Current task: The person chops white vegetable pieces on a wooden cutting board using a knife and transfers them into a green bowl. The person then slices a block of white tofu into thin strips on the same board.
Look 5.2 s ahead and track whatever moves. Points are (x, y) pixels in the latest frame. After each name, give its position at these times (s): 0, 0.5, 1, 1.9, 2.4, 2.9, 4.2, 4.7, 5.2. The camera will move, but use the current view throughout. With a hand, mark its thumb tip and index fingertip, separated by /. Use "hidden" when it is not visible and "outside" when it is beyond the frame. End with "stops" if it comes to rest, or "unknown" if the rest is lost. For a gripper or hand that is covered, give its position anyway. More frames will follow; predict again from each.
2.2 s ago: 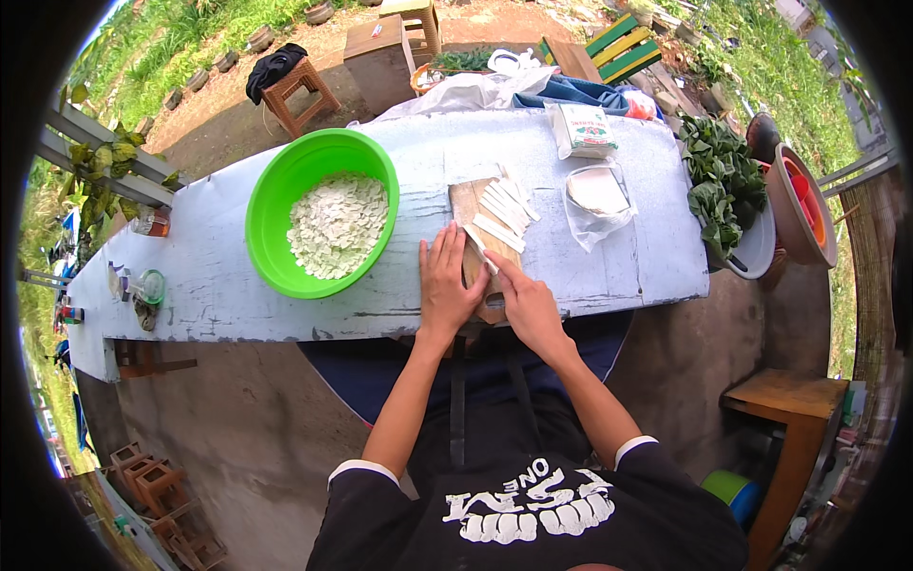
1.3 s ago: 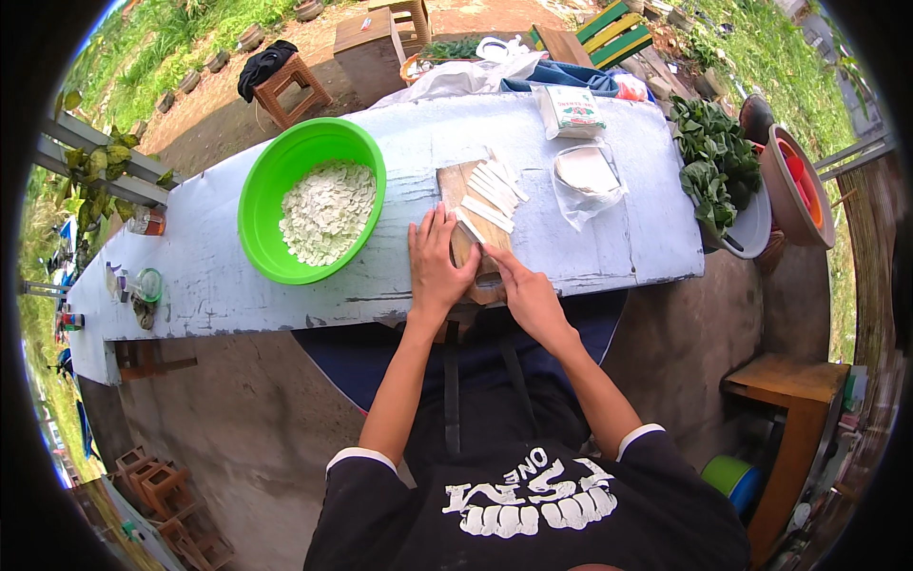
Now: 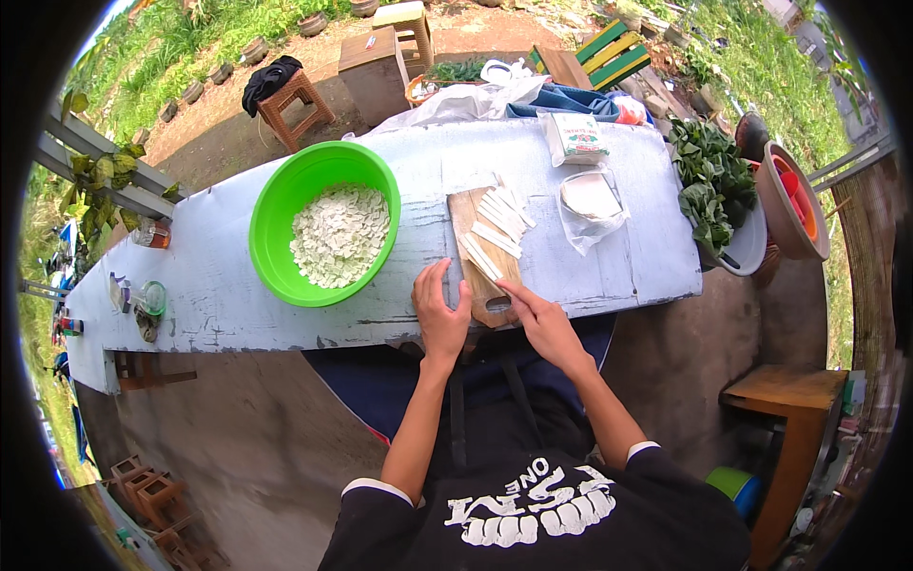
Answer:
wooden cutting board: (484, 254) (482, 244) (478, 241) stops
small kitchen knife: (485, 276) (516, 228) (517, 238) (519, 256) (506, 252) (501, 262) (487, 266) stops
bunch of white tofu strips: (502, 220) (514, 207) (522, 210) stops
left hand: (464, 284)/(449, 260) (506, 290)/(477, 250) (502, 215)/(500, 198) (461, 261)/(445, 254) (488, 279)/(460, 244) (467, 256)/(457, 255) (461, 269)/(462, 257) stops
right hand: (515, 299)/(503, 281) (537, 251)/(526, 237) (551, 240)/(542, 230) (522, 268)/(527, 257) (514, 271)/(521, 264) (511, 273)/(519, 274) (502, 273)/(514, 276) stops

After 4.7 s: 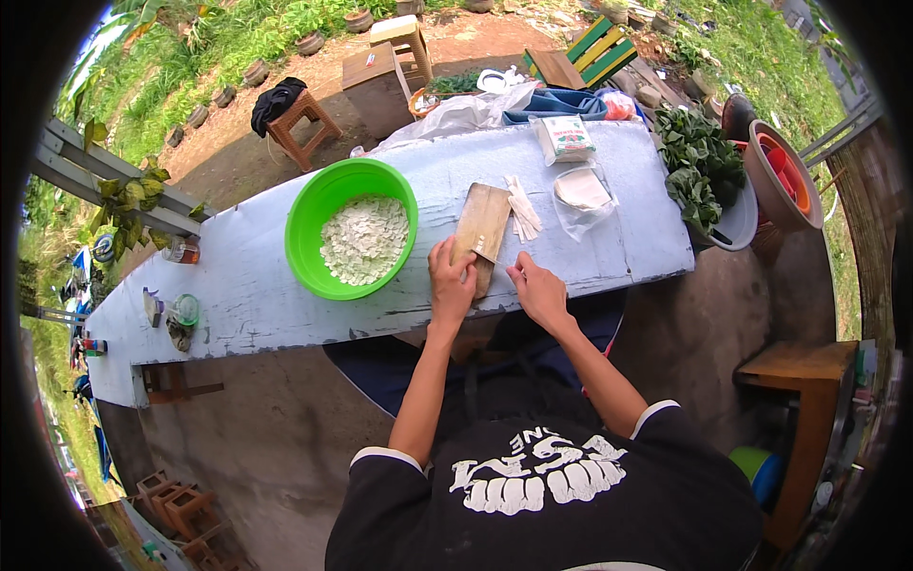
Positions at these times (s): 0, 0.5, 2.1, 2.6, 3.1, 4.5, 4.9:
small kitchen knife: (496, 263) (496, 262) (490, 267) (489, 270) (488, 262) (480, 264) (537, 243)
left hand: (471, 268)/(473, 257) (472, 269)/(474, 257) (470, 268)/(463, 266) (468, 277)/(459, 261) (469, 271)/(464, 266) (469, 270)/(463, 260) (491, 244)/(478, 221)
right hand: (508, 268)/(519, 271) (509, 268)/(522, 271) (498, 271)/(510, 276) (500, 275)/(513, 280) (496, 264)/(510, 270) (491, 266)/(503, 272) (540, 243)/(543, 251)

